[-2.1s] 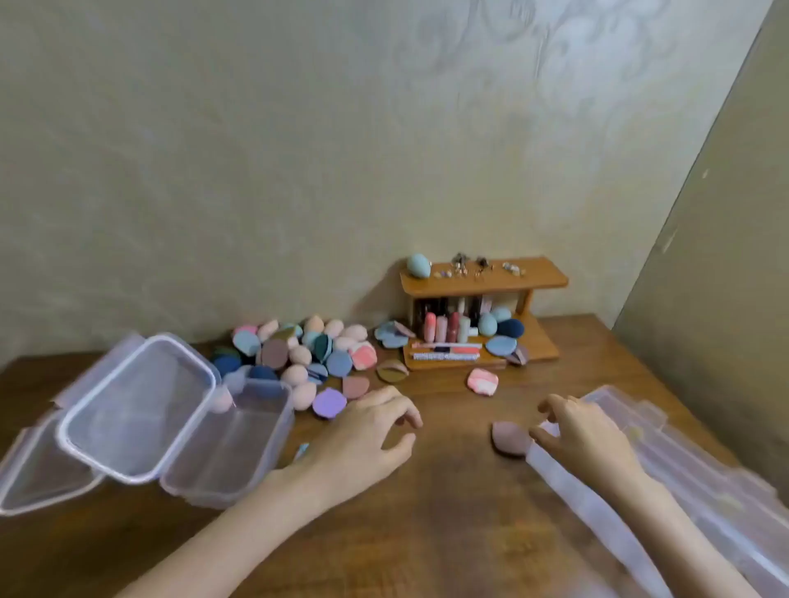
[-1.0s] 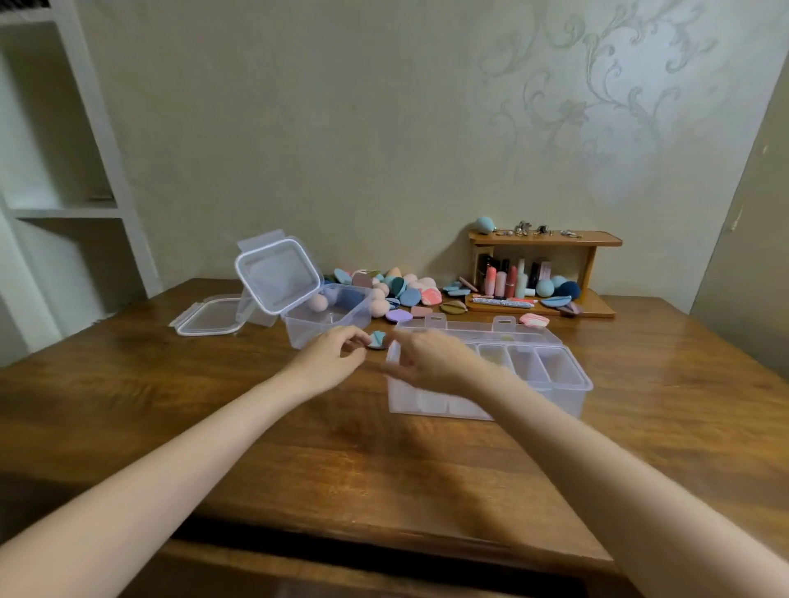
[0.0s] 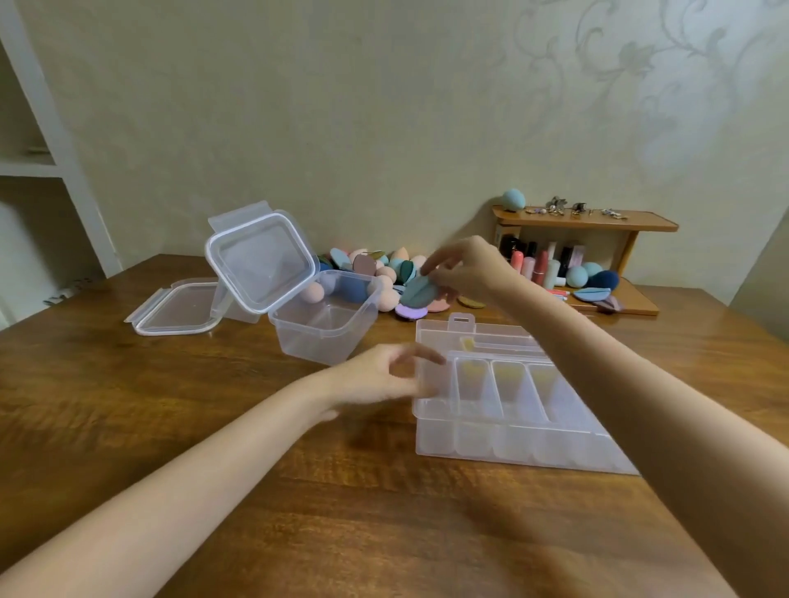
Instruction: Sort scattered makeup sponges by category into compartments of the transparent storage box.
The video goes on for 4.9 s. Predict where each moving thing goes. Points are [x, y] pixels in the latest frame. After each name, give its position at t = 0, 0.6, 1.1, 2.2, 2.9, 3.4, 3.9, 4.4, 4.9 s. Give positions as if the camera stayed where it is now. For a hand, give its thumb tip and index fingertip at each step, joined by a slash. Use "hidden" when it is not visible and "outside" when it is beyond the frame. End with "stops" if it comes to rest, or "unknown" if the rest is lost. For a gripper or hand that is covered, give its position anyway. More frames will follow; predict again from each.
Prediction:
clear compartment storage box: [524, 404] [498, 347] [487, 347] [497, 345] [496, 347] [499, 345] [502, 343] stops
light blue flat puff: [419, 291] [421, 343] hidden hidden hidden [426, 346] stops
brown flat puff: [600, 344] [600, 344] hidden [431, 330] [436, 342] stops
pink and white patterned puff: [574, 317] [574, 317] [574, 317] [574, 317] [574, 317] [555, 288] [527, 246] [489, 293] [449, 342]
left hand: [447, 379]/[454, 358] [423, 335]/[420, 319] [418, 329]/[420, 328] [418, 334]/[422, 336] [426, 328]/[424, 333] [431, 342]/[426, 337] [434, 341]/[432, 336] [433, 337]/[429, 330] [451, 300]/[438, 302]
right hand: [440, 277]/[428, 278] [421, 323]/[416, 318] [510, 271]/[488, 274] [430, 315]/[419, 312] [448, 301]/[434, 306] [575, 298]/[571, 307] [547, 240]/[528, 246] [441, 316]/[442, 306] [496, 275]/[486, 281]

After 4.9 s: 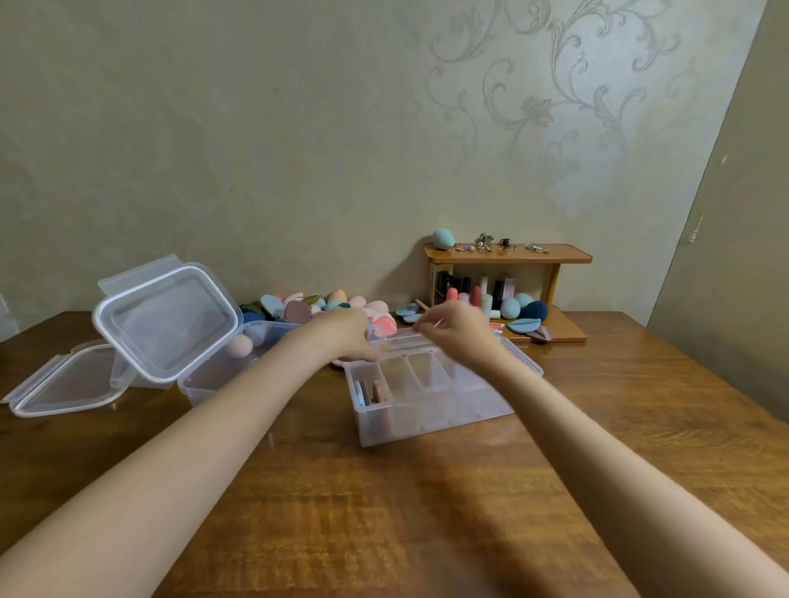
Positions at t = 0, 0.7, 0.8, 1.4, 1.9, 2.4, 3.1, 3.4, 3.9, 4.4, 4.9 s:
blue teardrop puff: [524, 325] [516, 322] [516, 319] [395, 360] [391, 384] [387, 408] stops
mauve puff with ribbon: [541, 334] [541, 334] [541, 334] [541, 334] [541, 334] [531, 326] [417, 338] [387, 373] [364, 370] stops
coral pink patterned puff: [383, 325] [383, 325] [383, 325] [383, 325] [383, 325] [383, 325] [383, 325] [383, 325] [385, 325] [391, 342] [400, 369]
left hand: [378, 349]/[367, 351] [426, 357]/[427, 353] [428, 354]/[427, 352] [382, 388]/[378, 375] [401, 347]/[412, 350] [428, 348]/[433, 345] [387, 371]/[401, 374] [379, 387]/[396, 377] [368, 359]/[380, 351] [368, 360]/[381, 347] [385, 381]/[402, 388]
right hand: [421, 321]/[413, 326] [519, 312]/[527, 319] [520, 298]/[520, 307] [396, 351]/[383, 333] [438, 324]/[424, 324] [537, 342]/[529, 327] [418, 335]/[411, 341] [393, 370]/[398, 374] [392, 314]/[391, 318] [396, 293]/[391, 298] [395, 362]/[394, 357]

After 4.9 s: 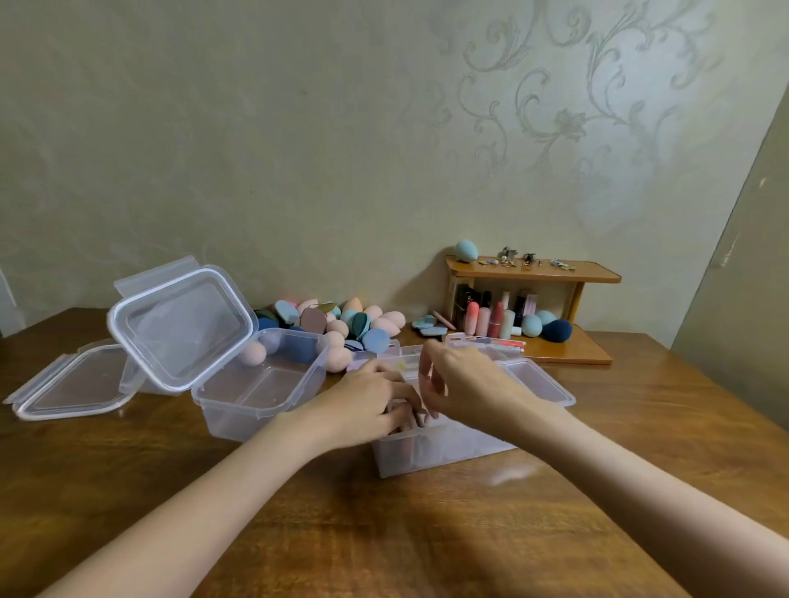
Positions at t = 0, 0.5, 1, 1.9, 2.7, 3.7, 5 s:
coral pink patterned puff: [432, 392] [402, 444] stops
olive flat puff: hidden hidden [420, 358] [423, 435] stops
purple flat puff: hidden hidden [355, 357] hidden [373, 350] [426, 417] [424, 435]
gray-blue round puff: [376, 340] [376, 340] [376, 340] [376, 340] [376, 340] [376, 340] [425, 382]
left hand: [410, 402]/[427, 410] [401, 373]/[414, 369] [404, 383]/[412, 383] [403, 396]/[408, 386] [384, 397]/[410, 388] [416, 417]/[427, 417] [412, 417]/[430, 420]
right hand: [421, 383]/[420, 377] [417, 340]/[416, 348] [410, 341]/[423, 352] [410, 422]/[411, 426] [374, 347]/[377, 342] [418, 433]/[404, 407] [416, 394]/[417, 365]

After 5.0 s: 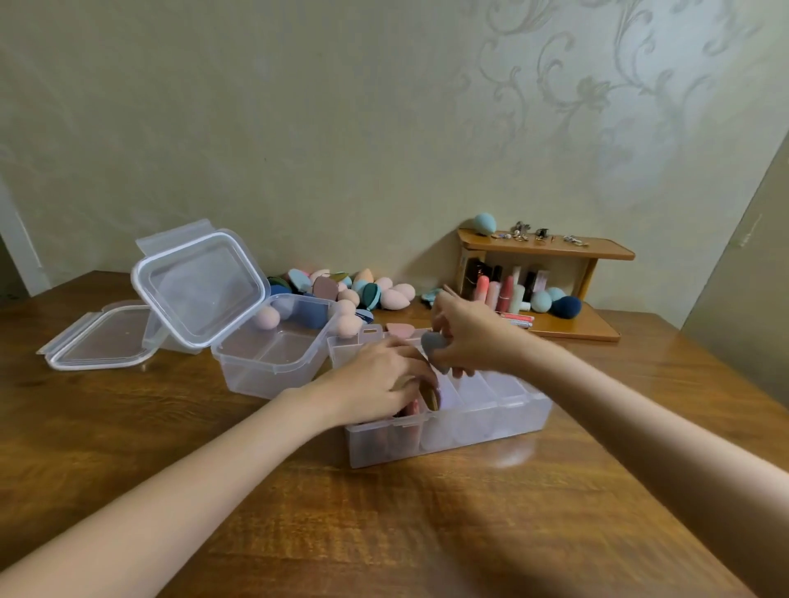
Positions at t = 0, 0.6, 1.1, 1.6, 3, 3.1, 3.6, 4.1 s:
gray-blue round puff: [434, 344] [430, 366] [438, 401] stops
blue puff with dark strap: [364, 316] [364, 316] [364, 316] [367, 315] [446, 402] stops
dusty pink teardrop puff: [399, 329] [399, 329] [399, 329] [399, 329] hidden hidden [393, 326] [416, 303]
left hand: [420, 378]/[437, 382] [412, 382]/[428, 387] [398, 357]/[419, 357] [385, 347]/[395, 352] [421, 359]/[432, 356] [409, 350]/[419, 350] [395, 349]/[406, 350] [409, 351]/[425, 346]
right hand: [424, 356]/[427, 329] [416, 361]/[430, 357] [422, 374]/[412, 369] [365, 308]/[368, 306] [450, 358]/[433, 354] [443, 321]/[426, 325] [390, 328]/[398, 329] [414, 298]/[409, 295]

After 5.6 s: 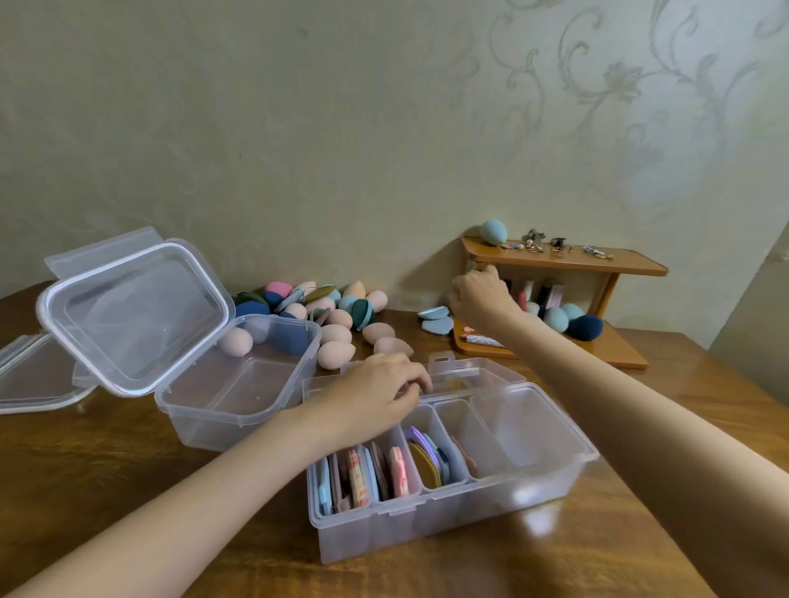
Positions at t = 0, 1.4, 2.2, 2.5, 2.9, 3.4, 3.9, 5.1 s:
rosy brown thin puff: [456, 300] [481, 461] stops
bunch of light blue puffs: [436, 321] [436, 321] [453, 308] [508, 366] [542, 400] [526, 444] [541, 432] [506, 452]
left hand: [422, 380]/[438, 383] [433, 386]/[444, 386] [429, 388]/[441, 386] [449, 422]/[472, 411] [483, 435]/[512, 415] [472, 437]/[492, 421] [476, 433]/[515, 426] [415, 383]/[433, 379]
right hand: [455, 288]/[462, 299] [442, 311]/[432, 312] [450, 302]/[449, 300] [498, 347]/[482, 345] [535, 393]/[533, 366] [499, 432]/[477, 404] [541, 404]/[527, 392] [463, 338]/[457, 351]

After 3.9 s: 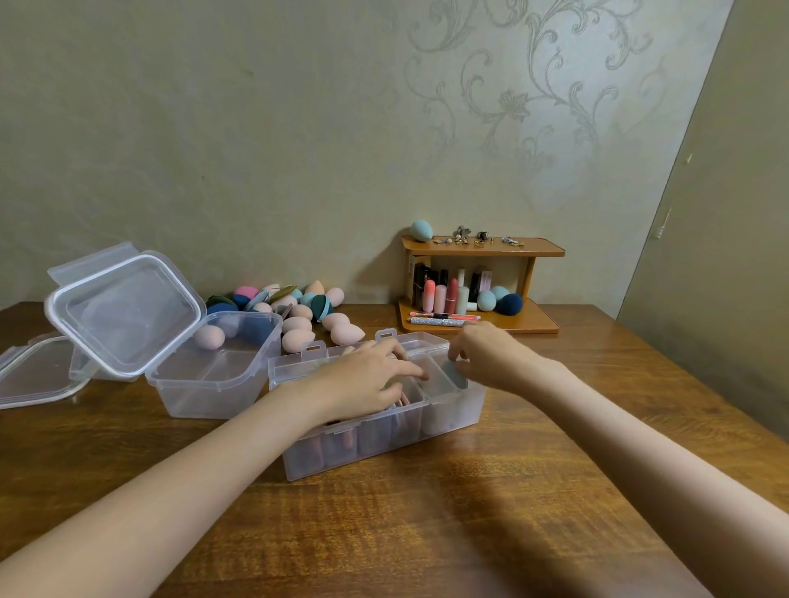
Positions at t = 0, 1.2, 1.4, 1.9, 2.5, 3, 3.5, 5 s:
bunch of light blue puffs: [454, 376] [424, 390] stops
dark green and teal puff: [319, 307] [319, 307] [319, 307] [322, 302] [443, 359] [436, 388] stops
left hand: [401, 378]/[432, 372] [354, 346]/[370, 343] [318, 339]/[330, 342] [316, 346]/[330, 345] [405, 380]/[430, 370] [405, 381]/[428, 366] [294, 349]/[310, 345] [411, 374]/[433, 359]
right hand: [454, 356]/[447, 350] [393, 312]/[391, 323] [345, 293]/[346, 295] [327, 290]/[329, 291] [428, 339]/[432, 329] [420, 361]/[423, 371] [317, 295]/[304, 293] [450, 373]/[436, 365]

